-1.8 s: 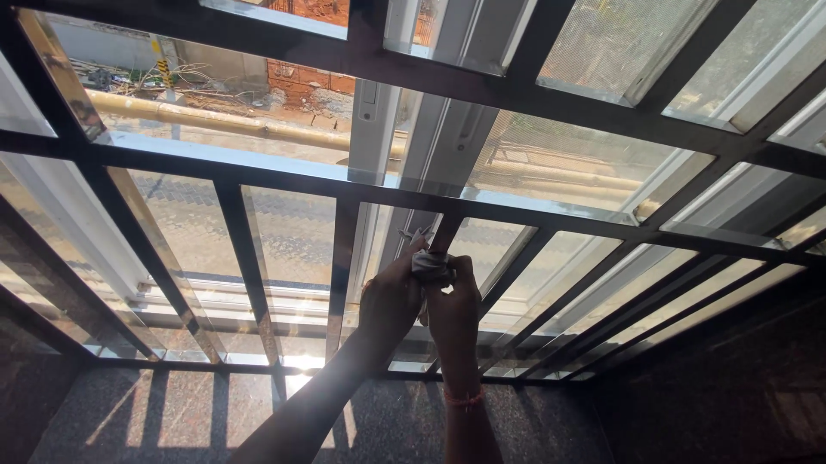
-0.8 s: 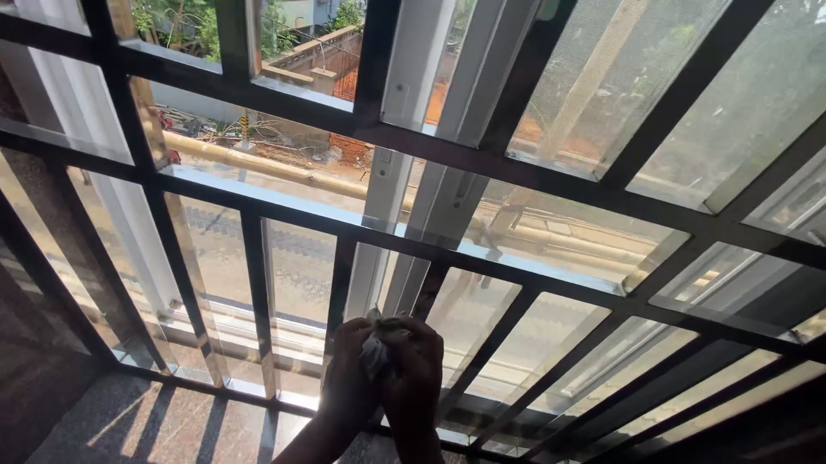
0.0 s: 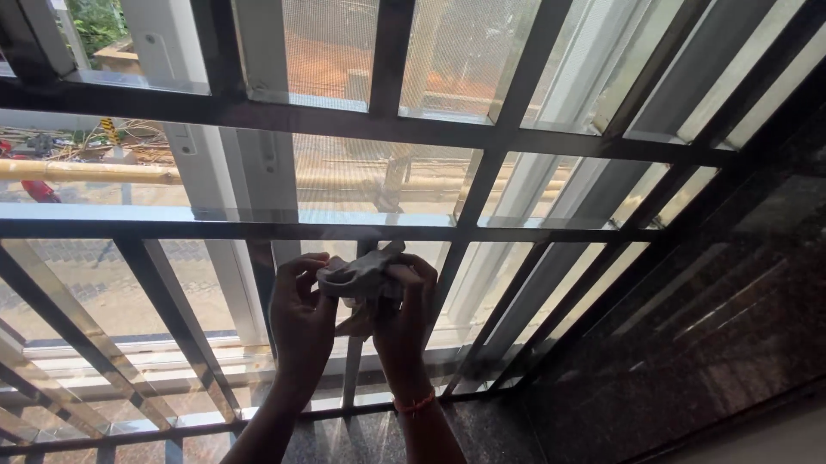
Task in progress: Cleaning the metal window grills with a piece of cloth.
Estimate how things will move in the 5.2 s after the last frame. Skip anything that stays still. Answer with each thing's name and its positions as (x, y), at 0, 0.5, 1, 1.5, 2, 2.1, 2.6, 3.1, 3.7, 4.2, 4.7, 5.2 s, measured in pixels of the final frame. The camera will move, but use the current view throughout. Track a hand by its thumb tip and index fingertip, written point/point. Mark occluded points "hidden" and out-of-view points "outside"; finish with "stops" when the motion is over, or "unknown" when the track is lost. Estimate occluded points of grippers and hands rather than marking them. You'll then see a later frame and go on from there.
grey cleaning cloth: (364, 280) (352, 299) (346, 286) (354, 317) (346, 296) (326, 336) (143, 324) (22, 333) (78, 343) outside outside (39, 307)
left hand: (338, 276)/(325, 262) (329, 304)/(344, 313) (348, 314)/(310, 264) (341, 332)/(338, 303) (333, 301)/(314, 266) (313, 328)/(299, 297) (118, 327)/(92, 307) outside (75, 354)/(65, 333) outside outside (0, 323)/(3, 286)
right hand: (370, 283)/(389, 267) (368, 298)/(377, 282) (356, 301)/(363, 290) (357, 327)/(368, 306) (344, 313)/(356, 291) (330, 336)/(342, 316) (145, 335)/(160, 316) (96, 335)/(104, 319) (68, 362)/(103, 324) outside outside/(19, 241) (45, 326)/(71, 317)

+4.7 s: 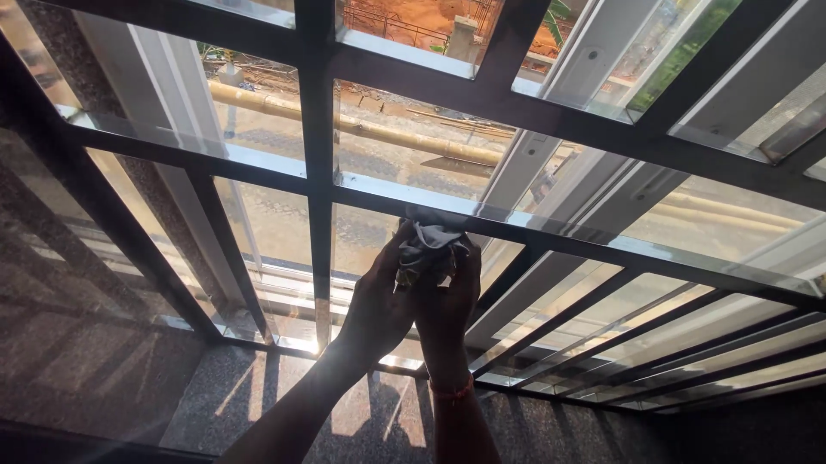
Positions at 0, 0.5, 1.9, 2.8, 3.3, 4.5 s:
grey cleaning cloth: (430, 251) (404, 285) (418, 266) (407, 273) (419, 256) (423, 247)
left hand: (422, 279)/(401, 225) (393, 298)/(390, 264) (405, 268)/(399, 228) (397, 291)/(397, 268) (417, 268)/(411, 240) (409, 264)/(401, 228)
right hand: (415, 262)/(444, 241) (398, 300)/(411, 294) (409, 278)/(426, 265) (410, 289)/(418, 276) (408, 280)/(426, 263) (424, 266)/(432, 251)

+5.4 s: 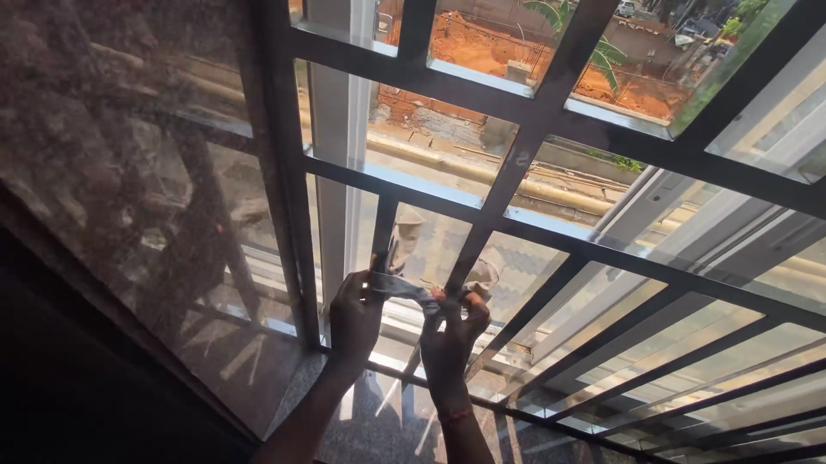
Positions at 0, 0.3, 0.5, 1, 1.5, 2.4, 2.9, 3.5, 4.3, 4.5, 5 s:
grey cleaning cloth: (413, 286) (372, 277) (384, 237) (375, 245) (355, 291) (367, 244) (365, 234) (369, 235) (350, 268) (349, 288) (319, 201)
left hand: (382, 285)/(376, 274) (362, 273)/(367, 259) (369, 234)/(366, 217) (363, 274)/(352, 233) (339, 305)/(340, 295) (347, 250)/(348, 230) (356, 258)/(333, 217) (365, 253)/(353, 213) (328, 257)/(324, 244) (326, 277)/(340, 269) (326, 264)/(285, 218)
right hand: (432, 304)/(437, 293) (377, 304)/(388, 283) (388, 250)/(407, 228) (369, 260)/(388, 229) (350, 297)/(354, 282) (394, 261)/(398, 250) (371, 259)/(397, 239) (357, 260)/(391, 227) (361, 284)/(378, 279) (340, 289)/(355, 269) (328, 199)/(332, 184)

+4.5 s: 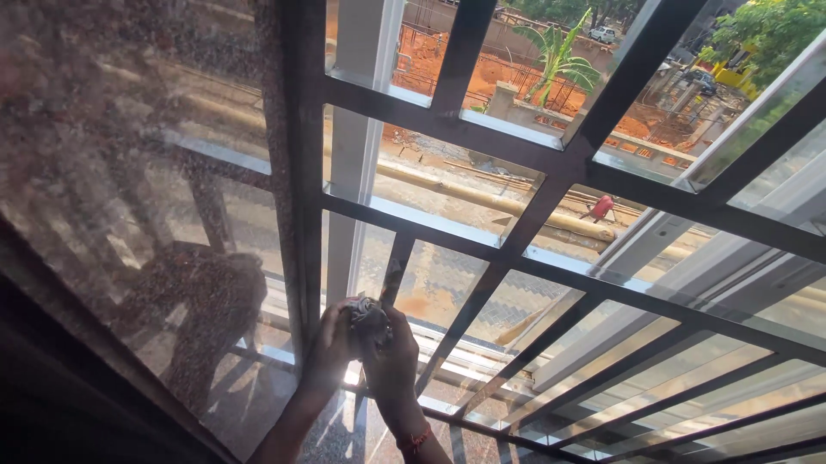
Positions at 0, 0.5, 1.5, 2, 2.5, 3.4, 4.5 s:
grey cleaning cloth: (369, 324) (344, 237) (352, 219) (383, 297) (466, 322) (546, 363) (566, 336)
left hand: (345, 312)/(358, 303) (355, 305)/(314, 258) (381, 266)/(361, 228) (384, 357)/(374, 307) (475, 352)/(476, 321) (517, 352)/(524, 336) (553, 333)/(548, 315)
right hand: (363, 326)/(377, 306) (350, 233)/(353, 217) (380, 292)/(358, 250) (395, 321)/(386, 303) (465, 348)/(482, 329) (537, 382)/(555, 362) (564, 337)/(563, 324)

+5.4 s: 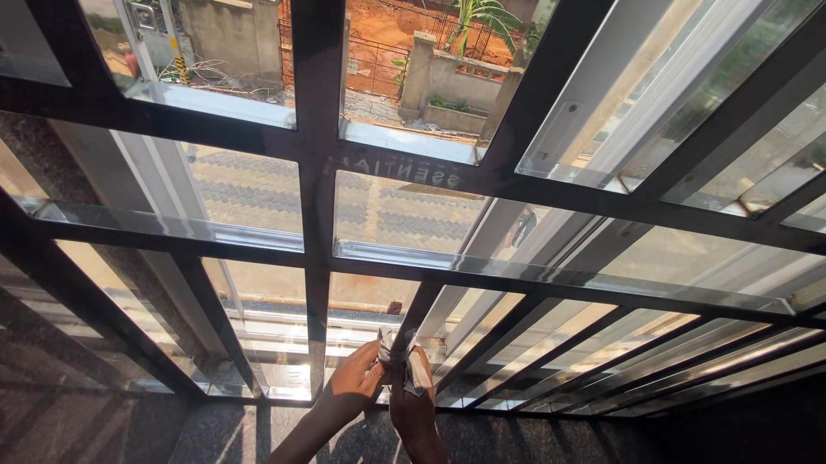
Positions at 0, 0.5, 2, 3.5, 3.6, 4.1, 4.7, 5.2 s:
grey cleaning cloth: (403, 362) (411, 347) (403, 353) (434, 308) (420, 327) (407, 339) (495, 344) (562, 324)
left hand: (385, 363)/(387, 344) (397, 346)/(398, 322) (384, 348)/(385, 331) (413, 310)/(408, 305) (399, 331)/(389, 319) (391, 360)/(386, 329) (490, 357)/(474, 337) (573, 362)/(578, 350)
right hand: (397, 361)/(398, 349) (403, 346)/(395, 341) (397, 357)/(395, 348) (419, 314)/(415, 307) (417, 329)/(414, 330) (405, 347)/(412, 332) (508, 374)/(517, 357) (584, 361)/(588, 338)

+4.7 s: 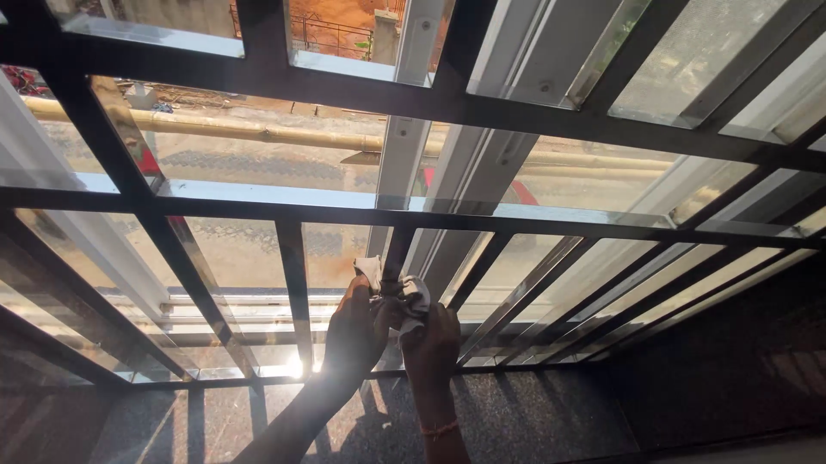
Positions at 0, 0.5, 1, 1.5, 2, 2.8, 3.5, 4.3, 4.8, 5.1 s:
grey cleaning cloth: (396, 294) (464, 267) (484, 274) (462, 333) (571, 283) (570, 287) (625, 305) (664, 284) (682, 282) (641, 297)
left hand: (391, 307)/(373, 289) (477, 305)/(481, 292) (494, 301)/(500, 286) (466, 360)/(474, 349) (553, 302)/(547, 280) (565, 295)/(558, 271) (639, 334)/(649, 327) (680, 317)/(658, 273) (677, 301)/(662, 264) (640, 316)/(629, 282)
right hand: (412, 323)/(420, 305) (486, 301)/(489, 279) (503, 288)/(504, 270) (451, 360)/(468, 332) (606, 298)/(621, 283) (572, 293)/(581, 273) (635, 306)/(658, 289) (661, 297)/(675, 266) (679, 295)/(706, 270) (634, 304)/(652, 290)

